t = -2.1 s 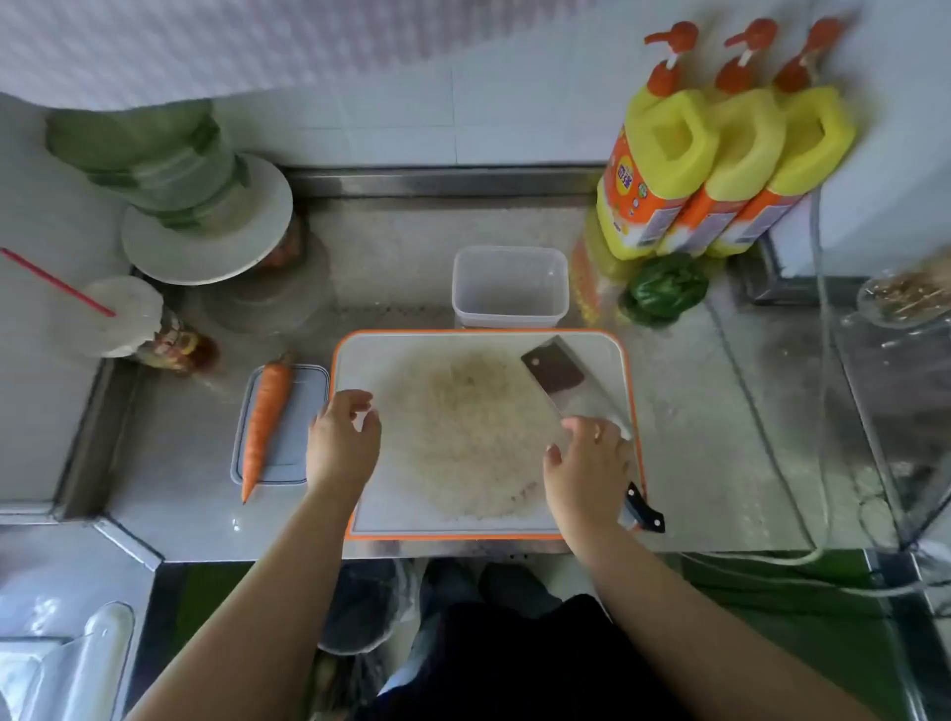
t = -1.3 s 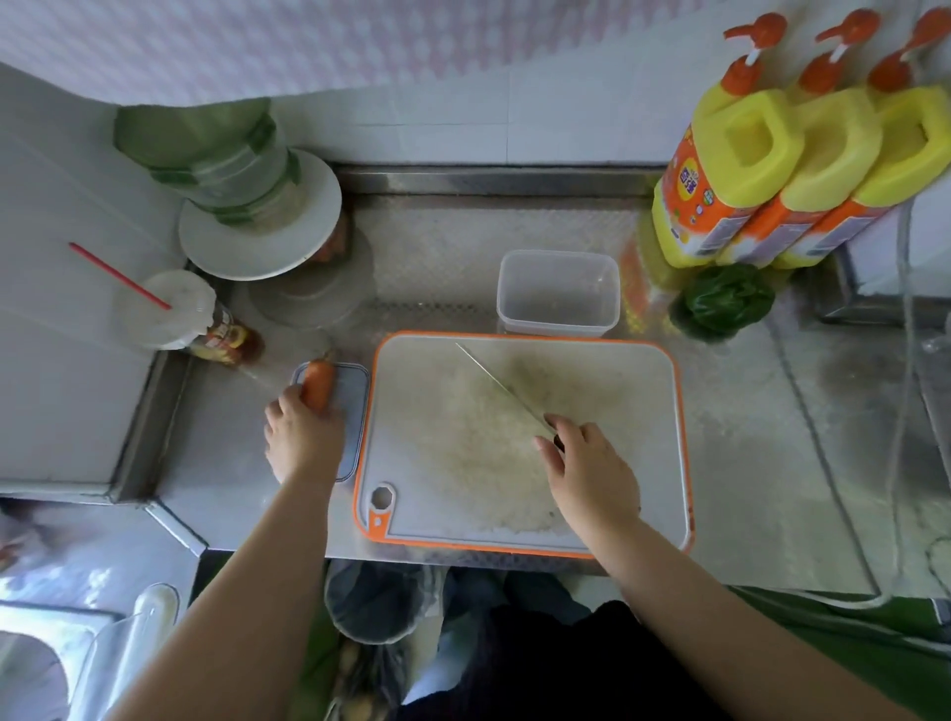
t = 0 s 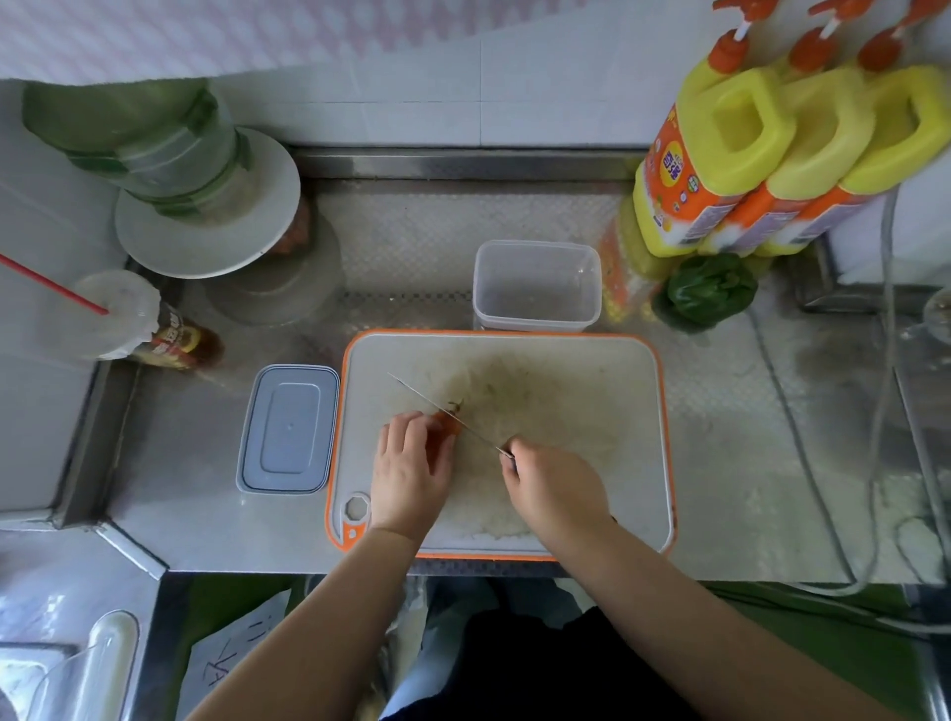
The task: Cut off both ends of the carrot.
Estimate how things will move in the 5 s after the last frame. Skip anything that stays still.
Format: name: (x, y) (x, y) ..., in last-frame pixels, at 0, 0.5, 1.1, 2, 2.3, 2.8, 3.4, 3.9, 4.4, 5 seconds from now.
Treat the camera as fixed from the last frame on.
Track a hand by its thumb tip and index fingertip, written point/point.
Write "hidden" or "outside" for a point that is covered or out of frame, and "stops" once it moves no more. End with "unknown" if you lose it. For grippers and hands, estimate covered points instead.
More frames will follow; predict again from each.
cleaver with black handle: (450, 416) (447, 410) (436, 401) (487, 403) (497, 403) (477, 418) (483, 410) (570, 399) (600, 398) (583, 423)
carrot: (435, 436) (436, 431) (435, 428) (434, 462) (444, 452) (442, 459) (438, 458) (445, 453) (470, 444) (507, 432)
carrot stem end: hidden hidden hidden (503, 403) (503, 403) (503, 403) (501, 401) (559, 393) (614, 387) (614, 387)
left hand: (443, 437)/(434, 429) (445, 433)/(434, 430) (441, 432)/(430, 428) (421, 446)/(388, 409) (446, 471)/(440, 450) (448, 468)/(435, 456) (446, 466)/(426, 455) (452, 462)/(436, 445) (502, 418)/(494, 388) (503, 397)/(499, 385)
right hand: (509, 451)/(522, 472) (511, 448)/(513, 459) (508, 443)/(495, 447) (531, 442)/(538, 464) (537, 450)/(542, 464) (530, 468)/(529, 472) (523, 458)/(526, 467) (587, 450)/(593, 463) (630, 443)/(651, 446) (616, 458)/(625, 457)

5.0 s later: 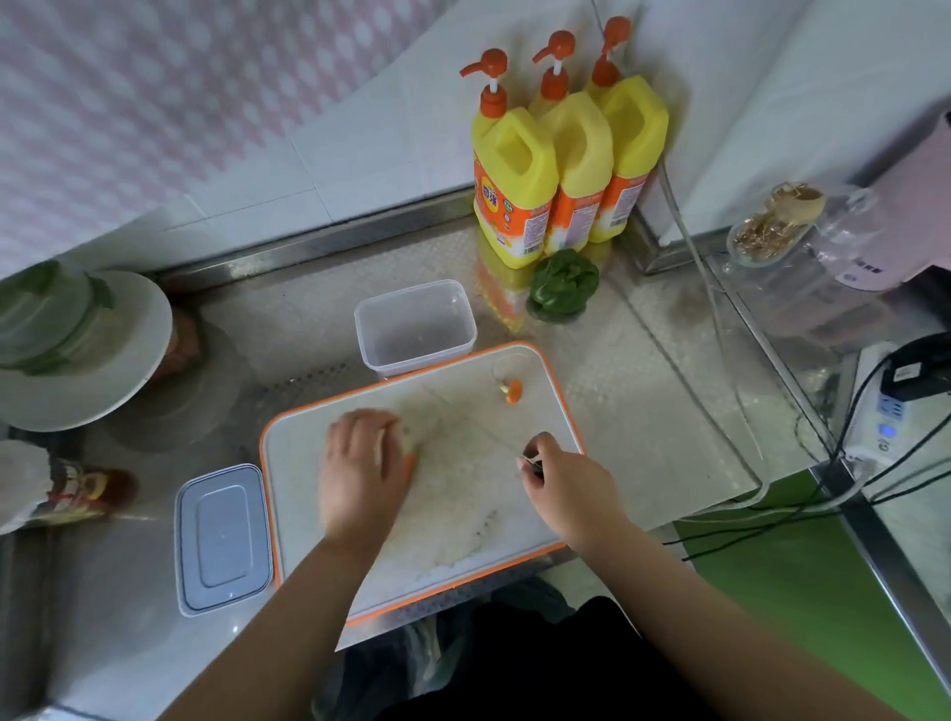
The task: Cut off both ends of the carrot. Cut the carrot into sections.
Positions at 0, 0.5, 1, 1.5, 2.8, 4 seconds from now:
cleaver with black handle: (484, 431) (382, 470) (376, 485) (374, 485) (379, 486) (441, 431)
carrot: (407, 462) (375, 511) (371, 510) (374, 510) (403, 471) (398, 474)
thick carrot section: hidden hidden hidden hidden (335, 517) (302, 458)
left hand: (398, 433)/(395, 424) (368, 541)/(358, 521) (368, 531)/(353, 515) (369, 530)/(357, 518) (335, 536)/(324, 515) (387, 480)/(386, 457)
right hand: (522, 451)/(532, 447) (429, 491)/(441, 497) (426, 509)/(438, 521) (425, 512)/(440, 526) (426, 507)/(438, 515) (473, 465)/(486, 480)

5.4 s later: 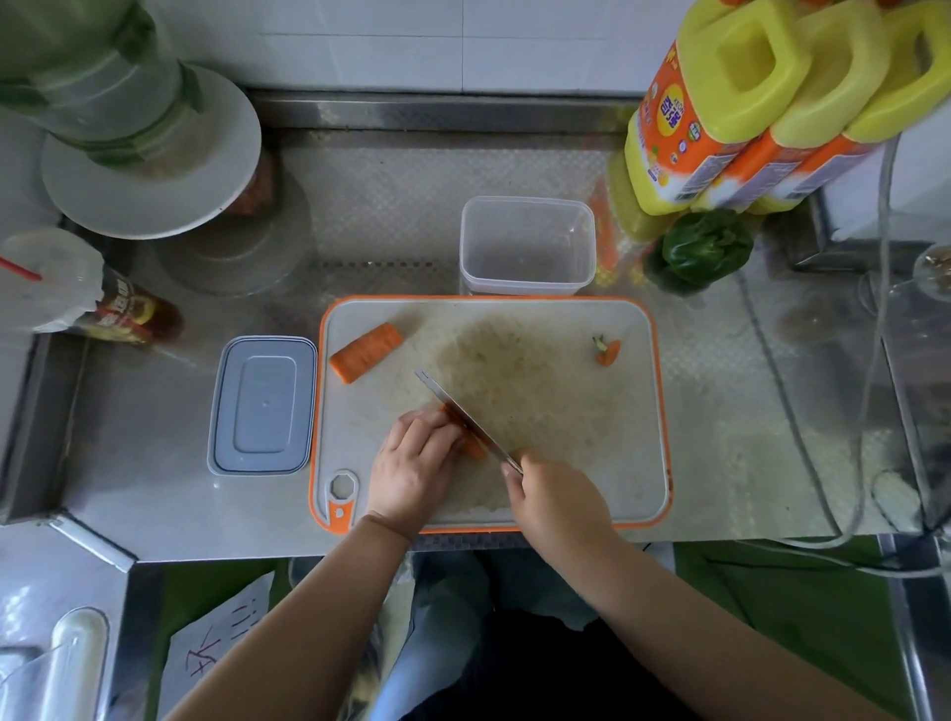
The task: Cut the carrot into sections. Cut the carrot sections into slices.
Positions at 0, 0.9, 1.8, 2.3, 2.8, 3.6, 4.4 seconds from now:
cleaver with black handle: (467, 421) (453, 406) (465, 423) (505, 393) (472, 425) (467, 420) (464, 435)
right hand: (504, 461)/(519, 481) (497, 447)/(501, 455) (509, 472)/(514, 480) (540, 436)/(551, 445) (512, 456)/(526, 471) (505, 459)/(520, 474) (503, 469)/(508, 480)

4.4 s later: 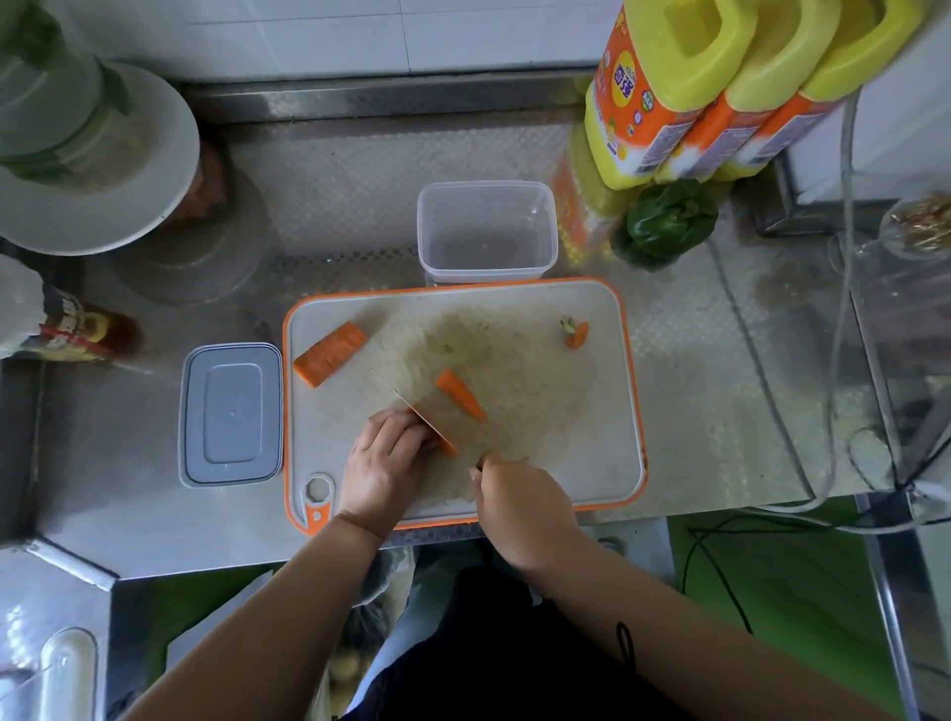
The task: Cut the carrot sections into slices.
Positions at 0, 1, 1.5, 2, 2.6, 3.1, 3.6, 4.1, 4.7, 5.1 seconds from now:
cleaver with black handle: (434, 430) (426, 404) (434, 420) (428, 427) (421, 416) (422, 416) (425, 433) (406, 408) (419, 414) (415, 418)
left hand: (426, 424)/(424, 423) (427, 428)/(426, 425) (425, 432)/(423, 427) (415, 431)/(420, 429) stops
right hand: (474, 461)/(481, 471) (468, 450)/(478, 456) (466, 452)/(480, 462) (475, 462)/(474, 461) (475, 464)/(475, 456) (465, 449)/(476, 448) (460, 455)/(475, 462) (473, 460)/(469, 448) (470, 458)/(472, 456) (458, 459)/(460, 426)

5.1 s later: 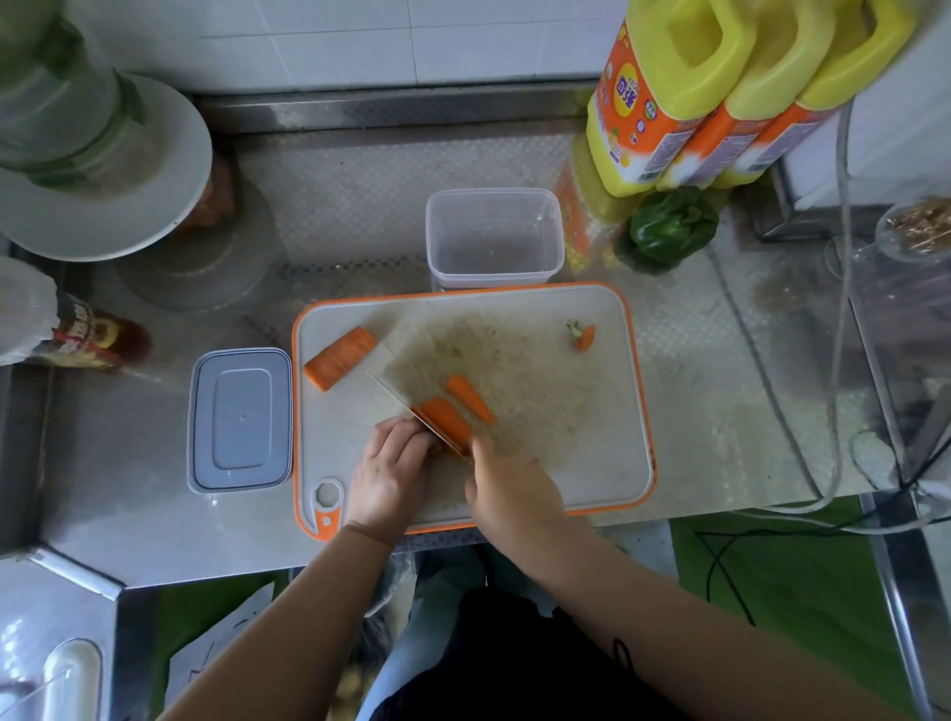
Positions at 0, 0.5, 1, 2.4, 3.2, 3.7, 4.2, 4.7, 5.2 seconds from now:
cleaver with black handle: (425, 421) (436, 425) (458, 448) (451, 433) (434, 420) (427, 426) (424, 425) (416, 414) (413, 410)
left hand: (422, 440)/(430, 434) (422, 440)/(429, 433) (462, 404)/(444, 401) (444, 377)/(424, 377) (415, 436)/(418, 425) stops
right hand: (469, 461)/(470, 428) (478, 471)/(481, 468) (480, 474)/(484, 450) (476, 458)/(487, 460) (479, 461)/(488, 482) (482, 468)/(484, 472) (485, 469)/(487, 471) (491, 478)/(483, 464) (485, 474)/(480, 462)

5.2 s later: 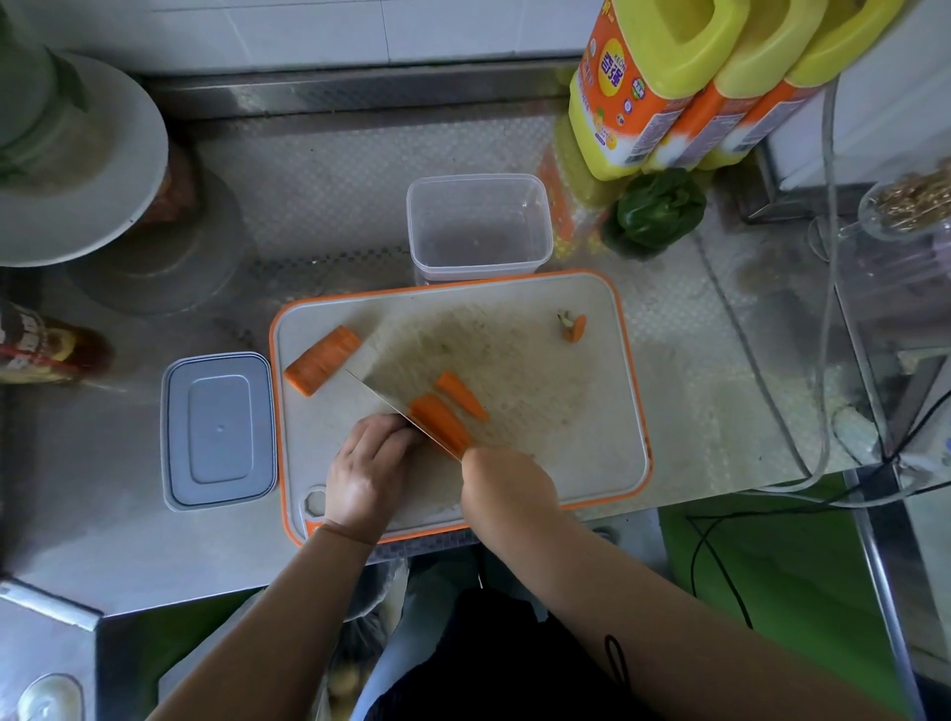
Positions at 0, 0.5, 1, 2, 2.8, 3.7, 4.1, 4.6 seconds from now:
cleaver with black handle: (404, 412) (410, 418) (424, 425) (418, 429) (406, 415) (412, 416) (405, 413) (400, 413)
left hand: (405, 433)/(410, 427) (403, 435)/(413, 427) (404, 432)/(411, 429) (397, 432)/(404, 427) (396, 433)/(408, 429) (382, 431)/(394, 422) (378, 435)/(394, 424) (372, 438)/(392, 423)
right hand: (483, 474)/(476, 462) (474, 472)/(473, 450) (463, 469)/(451, 445) (465, 487)/(485, 503) (473, 469)/(468, 456) (459, 460)/(462, 440) (453, 457)/(464, 463) (461, 466)/(463, 466)

